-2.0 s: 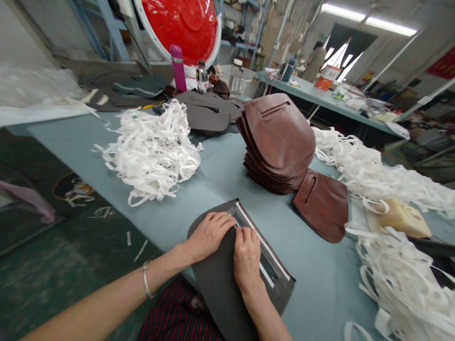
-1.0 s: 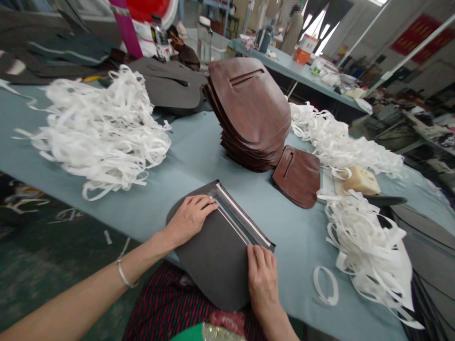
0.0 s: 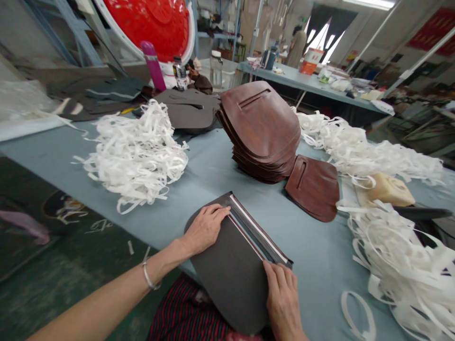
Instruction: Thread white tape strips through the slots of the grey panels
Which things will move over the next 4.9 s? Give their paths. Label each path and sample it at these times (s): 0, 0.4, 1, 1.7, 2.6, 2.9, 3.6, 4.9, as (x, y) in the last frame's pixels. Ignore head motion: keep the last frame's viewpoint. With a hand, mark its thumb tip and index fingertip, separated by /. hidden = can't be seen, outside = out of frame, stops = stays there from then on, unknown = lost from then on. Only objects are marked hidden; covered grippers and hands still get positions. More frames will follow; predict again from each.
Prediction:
grey slotted leather panel: (235, 262) (235, 258) (236, 253) (250, 235) (245, 225) stops
white tape strip: hidden hidden hidden hidden (203, 218) (217, 225) (237, 250) (243, 248)
left hand: (218, 221)/(231, 212) (228, 236)/(239, 226) (232, 240)/(236, 216) (242, 214)/(253, 212) (140, 189)/(147, 182) (216, 216)/(224, 208) (208, 231)/(208, 237) (207, 244)/(219, 232)
right hand: (273, 281)/(265, 263) (243, 249)/(242, 235) (257, 284)/(251, 269) (237, 255)/(240, 246) (203, 219)/(214, 222) (218, 225)/(223, 238) (269, 262)/(266, 266) (274, 264)/(274, 271)

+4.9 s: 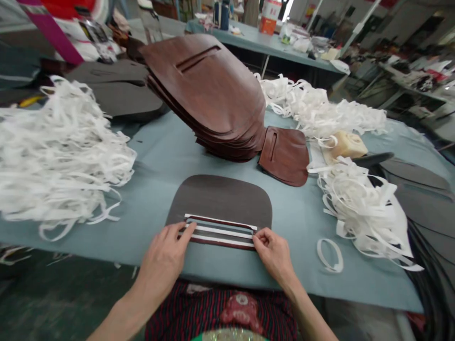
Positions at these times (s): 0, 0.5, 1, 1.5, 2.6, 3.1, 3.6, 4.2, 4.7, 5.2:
grey slotted leather panel: (220, 210) (220, 210) (220, 210) (211, 215) (210, 219) (213, 216) (217, 215) stops
white tape strip: (223, 232) (215, 228) (201, 222) (196, 224) (217, 232) (213, 229) (209, 228) stops
left hand: (183, 241)/(194, 224) (190, 238)/(198, 221) (185, 226)/(183, 214) (181, 227)/(181, 214) (177, 228)/(187, 216) (182, 227)/(190, 214) (230, 249)/(241, 239) (237, 253)/(245, 244) (236, 256)/(243, 248) (230, 250)/(237, 247)
right hand: (256, 237)/(257, 244) (249, 234)/(244, 234) (223, 219)/(222, 223) (205, 215)/(202, 221) (195, 226)/(191, 221) (247, 256)/(240, 250) (247, 235)/(249, 238) (250, 234)/(250, 234) (249, 239)/(246, 243) (247, 240)/(242, 245)

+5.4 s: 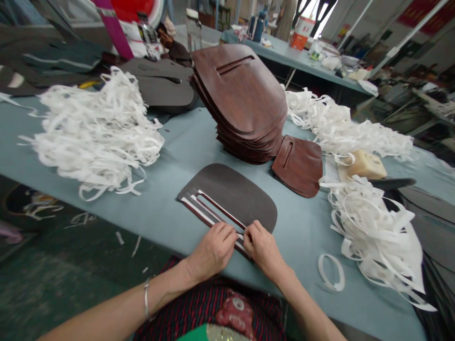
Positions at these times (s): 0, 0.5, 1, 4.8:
grey slotted leather panel: (227, 206) (231, 207) (240, 212) hidden
white tape strip: (215, 217) (219, 218) (228, 227) hidden
left hand: (233, 242)/(239, 240) (238, 248)/(247, 240) (202, 219)/(210, 202) unknown
right hand: (249, 233)/(245, 238) (254, 244)/(244, 237) (253, 248)/(244, 241) outside

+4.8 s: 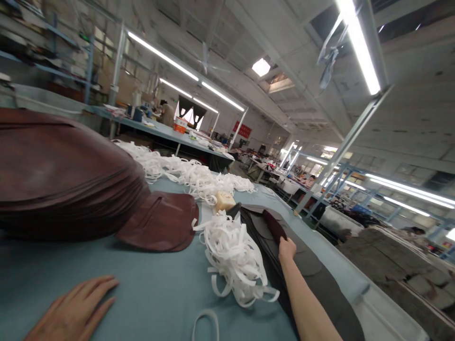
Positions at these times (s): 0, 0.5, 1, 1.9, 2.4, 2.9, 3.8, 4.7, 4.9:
grey slotted leather panel: (274, 227) (347, 231) outside outside outside outside outside stops
wide white tape strip: (205, 325) (205, 325) (205, 325) (205, 325) (205, 325) (211, 332) outside outside outside
right hand: (280, 232)/(284, 229) (353, 231)/(359, 226) unknown

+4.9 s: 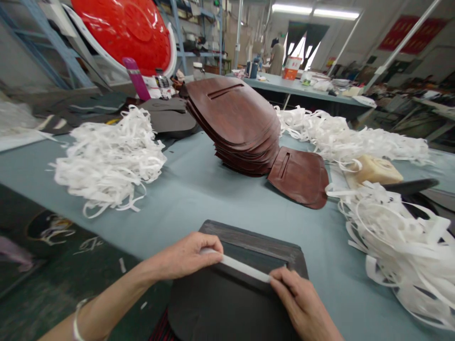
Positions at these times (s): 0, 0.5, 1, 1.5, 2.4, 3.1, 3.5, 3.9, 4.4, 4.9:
grey slotted leather panel: (238, 289) (238, 289) (238, 289) (238, 289) (232, 271) (235, 288) (226, 281) (229, 283) (233, 286) (233, 286)
wide white tape strip: (243, 269) (250, 239) (247, 238) (249, 238) (261, 241) (245, 234) (257, 244) (254, 241) (250, 237) (250, 237)
white tape strip: hidden hidden hidden hidden hidden hidden hidden hidden (162, 201) (199, 223)
left hand: (222, 255)/(220, 262) (211, 226)/(210, 232) (210, 225)/(207, 232) (214, 231)/(218, 224) (219, 222)/(226, 216) (215, 226)/(226, 219) (215, 229)/(221, 224) (163, 206)/(161, 196) (160, 212)/(168, 210) (138, 199)/(148, 189)
right hand: (274, 281)/(270, 290) (291, 251)/(292, 259) (296, 250)/(295, 258) (297, 251)/(297, 245) (240, 226)/(231, 216) (269, 254)/(256, 242) unknown

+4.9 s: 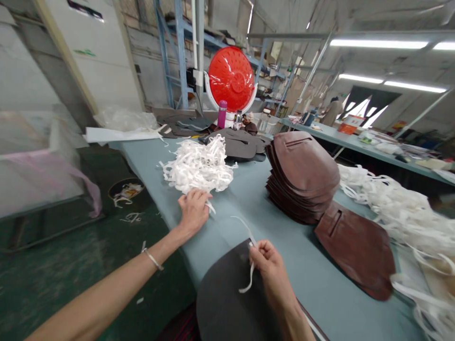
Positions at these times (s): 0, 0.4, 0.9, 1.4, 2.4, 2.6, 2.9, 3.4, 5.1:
grey slotted leather panel: (238, 303) (238, 303) (238, 303) (238, 303) (238, 303) (238, 303) (238, 303) outside (277, 333)
white tape strip: (252, 251) (267, 288) (275, 315) (280, 310) (283, 314) (282, 313) (280, 310) (272, 298) (275, 293)
left hand: (207, 206)/(215, 201) (266, 276)/(256, 285) (254, 277)/(246, 280) (248, 263)/(247, 268) (239, 286)/(261, 282) (240, 289)/(266, 288) (248, 299)/(271, 296) (251, 270)/(254, 247) (248, 259)/(262, 255)
right hand: (251, 244)/(255, 253) (267, 290)/(265, 296) outside outside outside outside outside (302, 334)/(291, 331) outside/(288, 340)

